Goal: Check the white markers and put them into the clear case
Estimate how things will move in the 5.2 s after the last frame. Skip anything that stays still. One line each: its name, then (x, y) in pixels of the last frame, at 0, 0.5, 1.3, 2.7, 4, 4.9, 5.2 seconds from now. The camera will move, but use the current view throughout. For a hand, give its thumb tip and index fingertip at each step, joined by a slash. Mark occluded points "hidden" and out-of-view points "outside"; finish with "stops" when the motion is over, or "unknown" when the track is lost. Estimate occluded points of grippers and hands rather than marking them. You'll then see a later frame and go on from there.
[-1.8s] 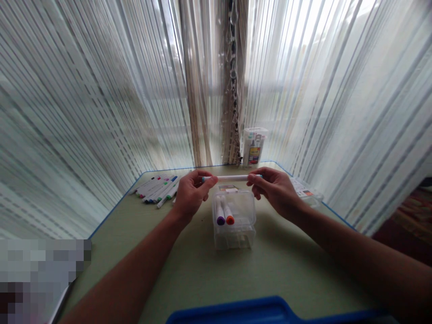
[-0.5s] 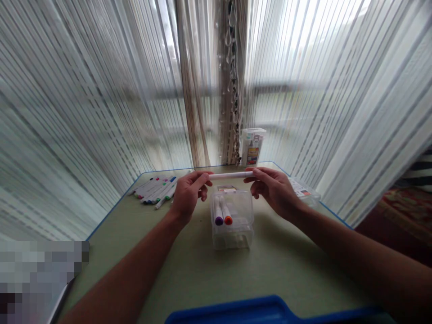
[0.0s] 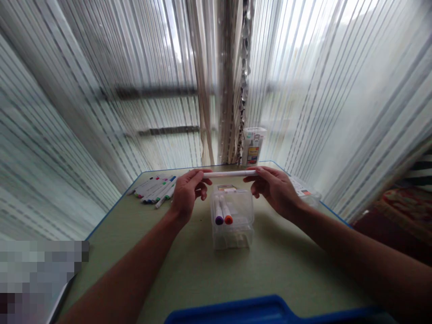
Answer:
left hand: (207, 173)/(212, 174) (215, 177)/(212, 177) (215, 176)/(212, 175) (220, 183)/(212, 178) (207, 174)/(212, 172) (221, 181)/(212, 180) (217, 177)/(213, 177)
right hand: (255, 168)/(248, 171) (249, 173)/(248, 176) (249, 173)/(247, 174) (245, 181)/(248, 177) (256, 167)/(247, 169) (245, 183)/(248, 177) (248, 175)/(247, 175)

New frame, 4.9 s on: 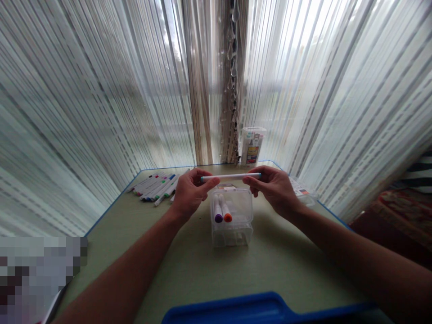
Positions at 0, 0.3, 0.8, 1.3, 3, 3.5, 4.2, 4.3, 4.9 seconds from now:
left hand: (221, 180)/(212, 179) (217, 175)/(213, 176) (207, 169)/(212, 169) (214, 174)/(213, 170) (207, 176)/(216, 174) (205, 175)/(213, 175) (209, 174)/(212, 174) (209, 173)/(211, 175) (213, 176)/(212, 176)
right hand: (244, 181)/(248, 176) (248, 174)/(247, 174) (256, 165)/(247, 168) (257, 164)/(250, 172) unknown

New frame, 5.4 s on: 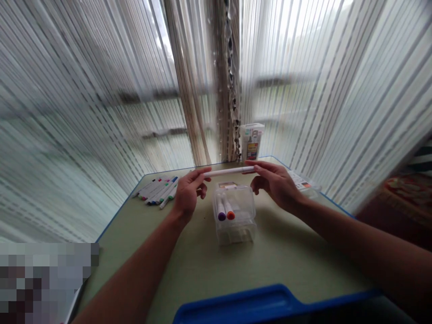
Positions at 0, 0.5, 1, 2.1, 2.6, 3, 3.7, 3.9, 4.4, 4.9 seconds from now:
left hand: (207, 175)/(212, 171) (212, 176)/(211, 174) (213, 175)/(212, 174) (220, 180)/(213, 179) (216, 175)/(213, 175) (212, 174)/(212, 170) (210, 172)/(211, 171) (209, 170)/(210, 175) (210, 169)/(210, 179) (220, 177)/(215, 168)
right hand: (252, 167)/(246, 164) (248, 171)/(246, 168) (249, 170)/(247, 170) (247, 175)/(248, 173) (247, 173)/(245, 172) (253, 164)/(248, 169) (251, 168)/(249, 166) (251, 168)/(249, 165) (251, 167)/(249, 166) (246, 172)/(246, 170)

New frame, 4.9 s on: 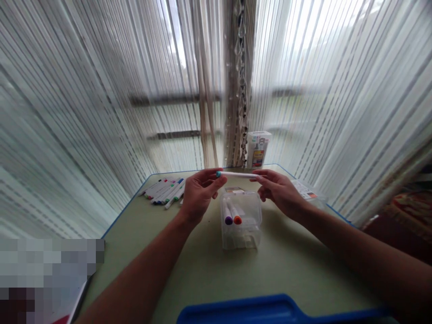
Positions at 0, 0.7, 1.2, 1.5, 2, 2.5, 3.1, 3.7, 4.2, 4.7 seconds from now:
left hand: (229, 180)/(224, 171) (225, 178)/(223, 170) (229, 181)/(227, 173) (220, 177)/(220, 172) (223, 180)/(220, 179) (216, 173)/(214, 171) (223, 178)/(222, 174) (214, 173)/(214, 169) (222, 178)/(217, 177) (216, 173)/(213, 174)
right hand: (254, 177)/(253, 175) (256, 178)/(257, 173) (249, 185)/(249, 182) (250, 182)/(250, 179) (255, 180)/(255, 173) (256, 178)/(254, 175) (250, 184)/(248, 181) (259, 171)/(255, 182) (261, 171)/(257, 184) (259, 175)/(257, 173)

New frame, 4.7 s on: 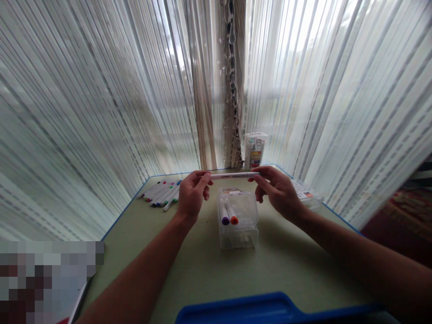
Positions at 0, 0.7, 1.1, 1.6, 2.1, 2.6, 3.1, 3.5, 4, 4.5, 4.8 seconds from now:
right hand: (254, 176)/(253, 174) (254, 175)/(254, 174) (254, 175)/(253, 173) (251, 179)/(252, 172) (252, 177)/(252, 177) (252, 176)/(252, 185) (249, 181)/(249, 177) (251, 177)/(250, 180) (252, 177)/(250, 184) (252, 176)/(250, 176) (252, 177)/(251, 176)

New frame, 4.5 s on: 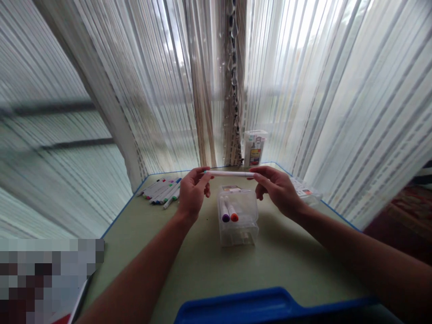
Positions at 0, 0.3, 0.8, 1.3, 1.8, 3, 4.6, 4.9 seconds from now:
white marker with teal ends: (232, 174) (231, 174) (231, 170) (235, 167) (249, 176) (240, 175) (237, 168) (245, 166)
left hand: (212, 174)/(211, 169) (214, 176)/(212, 169) (214, 172)/(211, 168) (201, 166)/(211, 174) (204, 170)/(215, 178) (220, 174)/(218, 172) (212, 173)/(212, 166) (206, 170)/(211, 168)
right hand: (252, 174)/(250, 173) (252, 174)/(251, 173) (252, 176)/(252, 169) (256, 170)/(253, 169) (261, 172)/(257, 170) (255, 182)/(255, 174) (257, 174)/(257, 167) (269, 172)/(270, 163)

